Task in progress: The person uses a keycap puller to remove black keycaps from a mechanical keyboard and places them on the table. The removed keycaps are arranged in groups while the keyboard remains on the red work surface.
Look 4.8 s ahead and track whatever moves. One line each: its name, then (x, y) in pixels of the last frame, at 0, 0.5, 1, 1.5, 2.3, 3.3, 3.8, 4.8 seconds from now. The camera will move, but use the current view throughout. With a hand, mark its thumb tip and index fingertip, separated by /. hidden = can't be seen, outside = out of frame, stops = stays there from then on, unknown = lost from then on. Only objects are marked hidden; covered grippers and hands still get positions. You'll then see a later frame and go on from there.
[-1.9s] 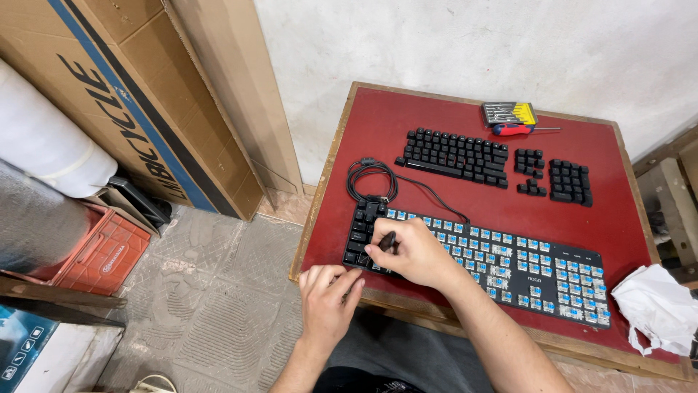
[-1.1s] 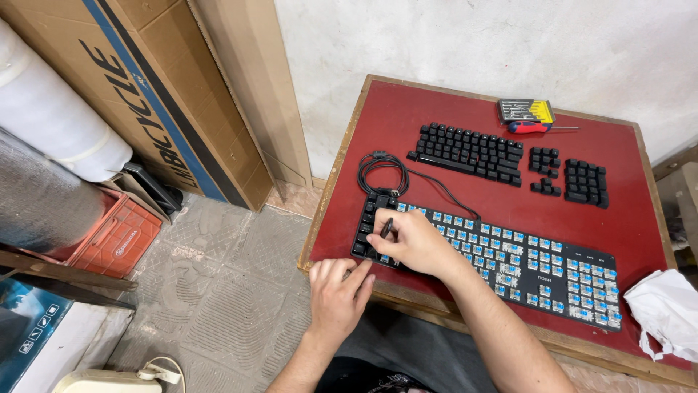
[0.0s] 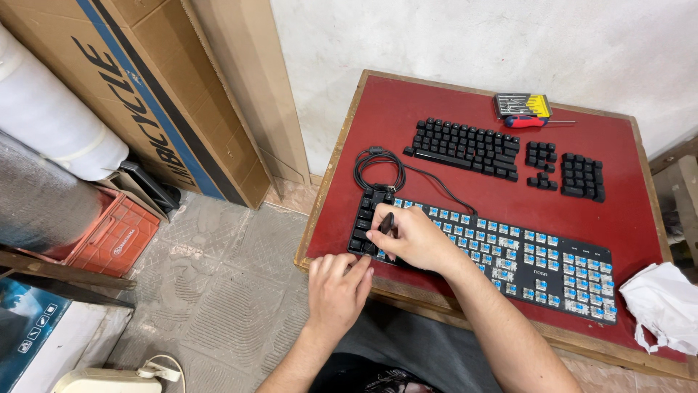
black wire keycap puller: (385, 225) (393, 226) (399, 225) (398, 224) (394, 229) (414, 230) (407, 239) (418, 237)
left hand: (371, 269)/(369, 258) (371, 268)/(369, 258) (369, 267)/(367, 257) (368, 270)/(369, 256) (375, 252)/(366, 239) (370, 248)/(368, 235) stops
right hand: (366, 236)/(377, 240) (373, 235)/(381, 240) (379, 231)/(385, 237) (376, 233)/(385, 236) (374, 241)/(378, 238) (375, 241)/(370, 234) (371, 249)/(364, 239) (373, 242)/(374, 233)

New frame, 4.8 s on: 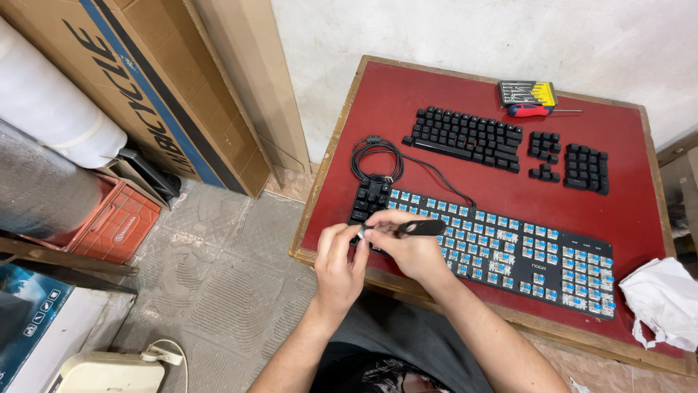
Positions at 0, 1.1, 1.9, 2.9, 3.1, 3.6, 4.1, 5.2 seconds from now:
black wire keycap puller: (413, 228) (470, 216) (460, 216) (455, 217) (456, 221) (457, 230) (447, 241) (481, 254)
black keycap: (368, 230) (406, 215) (402, 219) (402, 212) (402, 214) (406, 212) (405, 223) (384, 140)
left hand: (361, 236)/(359, 227) (366, 242)/(361, 250) (384, 240)/(378, 220) (404, 219)/(404, 203) (406, 221)/(403, 203) (409, 221)/(412, 202) (403, 232)/(408, 215) (388, 151)/(389, 135)
right hand: (368, 233)/(368, 224) (409, 223)/(412, 209) (403, 224)/(405, 211) (408, 213)/(409, 203) (407, 217)/(410, 208) (408, 220)/(414, 208) (405, 229)/(410, 218) (430, 245)/(433, 244)

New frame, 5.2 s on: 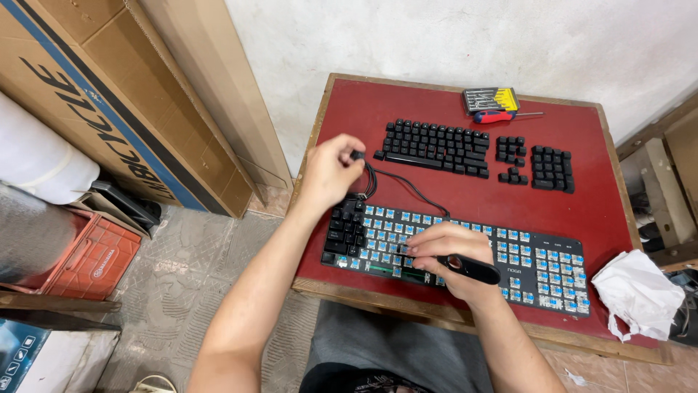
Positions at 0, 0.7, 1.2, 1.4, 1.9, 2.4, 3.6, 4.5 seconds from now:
black wire keycap puller: (457, 264) (475, 254) (478, 253) (480, 254) (485, 252) (520, 244) (511, 202) (422, 232)
black keycap: (357, 155) (368, 152) stops
left hand: (363, 165)/(362, 149) (368, 148)/(372, 145) (377, 149)/(369, 147) (375, 148)/(368, 146) (374, 147)/(366, 145) (363, 139)/(365, 145) (327, 199)/(345, 195) (336, 263)/(342, 259)
right hand: (407, 259)/(410, 258) (426, 248)/(429, 247) (429, 247)/(432, 246) (431, 247)/(434, 246) (433, 245)/(438, 244) (468, 234)/(475, 232) (486, 215)/(492, 199) (408, 237)/(404, 225)

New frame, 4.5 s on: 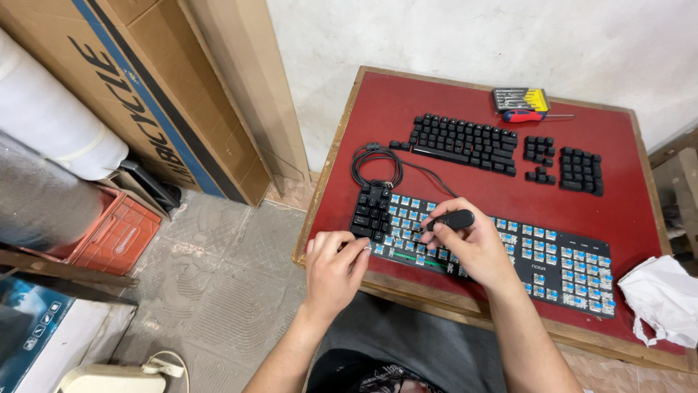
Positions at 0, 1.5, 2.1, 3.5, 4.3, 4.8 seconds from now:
black wire keycap puller: (447, 222) (394, 214) (393, 204) (430, 218) (484, 212) (503, 206)
black keycap: (377, 237) (377, 237) (377, 237) (383, 209) (374, 140) (404, 126)
left hand: (359, 247)/(365, 244) (380, 264)/(375, 244) (378, 259)/(376, 244) (381, 216)/(376, 207) (371, 140)/(380, 132) (400, 133)/(407, 121)
right hand: (433, 226)/(429, 214) (377, 230)/(390, 207) (381, 219)/(389, 200) (406, 218)/(431, 210) (461, 216)/(484, 205) (487, 206)/(508, 199)

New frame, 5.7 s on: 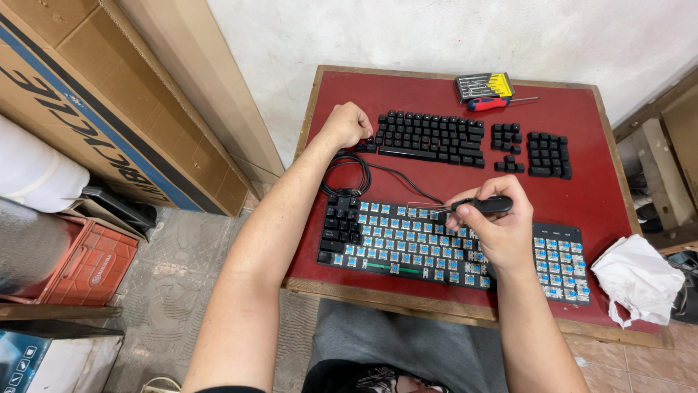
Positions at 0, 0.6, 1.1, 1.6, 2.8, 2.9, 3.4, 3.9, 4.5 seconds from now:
black wire keycap puller: (476, 205) (484, 208) (487, 210) (486, 209) (387, 206) (380, 207) (368, 208) (373, 202) (385, 198)
left hand: (370, 132)/(374, 130) (370, 129)/(373, 128) (351, 135)/(354, 137) (359, 143)/(356, 136) (351, 259)/(356, 250) (357, 270)/(356, 254) (366, 273)/(358, 248) (372, 269)/(359, 248) (360, 248)/(354, 233)
right hand: (462, 205)/(481, 197) (469, 202)/(485, 198) (470, 201)/(485, 199) (471, 202)/(485, 200) (369, 211)/(383, 205) (359, 215)/(375, 207) (349, 216)/(362, 206) (354, 211)/(364, 204) (365, 207)/(376, 200)

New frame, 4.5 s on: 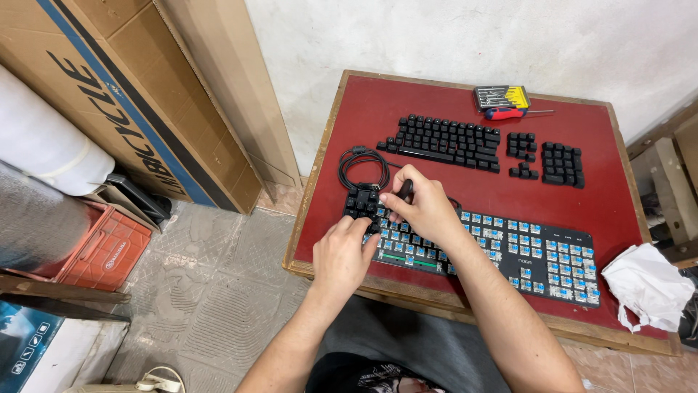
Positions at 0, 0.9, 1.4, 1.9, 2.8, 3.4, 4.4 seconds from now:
black wire keycap puller: (404, 192) (430, 191) (430, 188) (451, 199) (480, 184) stops
black keycap: (373, 227) (380, 213) (377, 189) (380, 163) (386, 128) (388, 135) (390, 136)
left hand: (376, 239)/(370, 225) (383, 222)/(374, 214) (380, 195)/(383, 180) (384, 173)/(382, 158) (385, 130)/(388, 122) (390, 128)/(393, 128) (391, 128)/(393, 130)
right hand: (384, 199)/(394, 194) (408, 188)/(422, 185) (411, 182)/(429, 179) (421, 196)/(442, 196) (458, 180)/(469, 183) (459, 181)/(469, 184) (464, 179)/(474, 183)

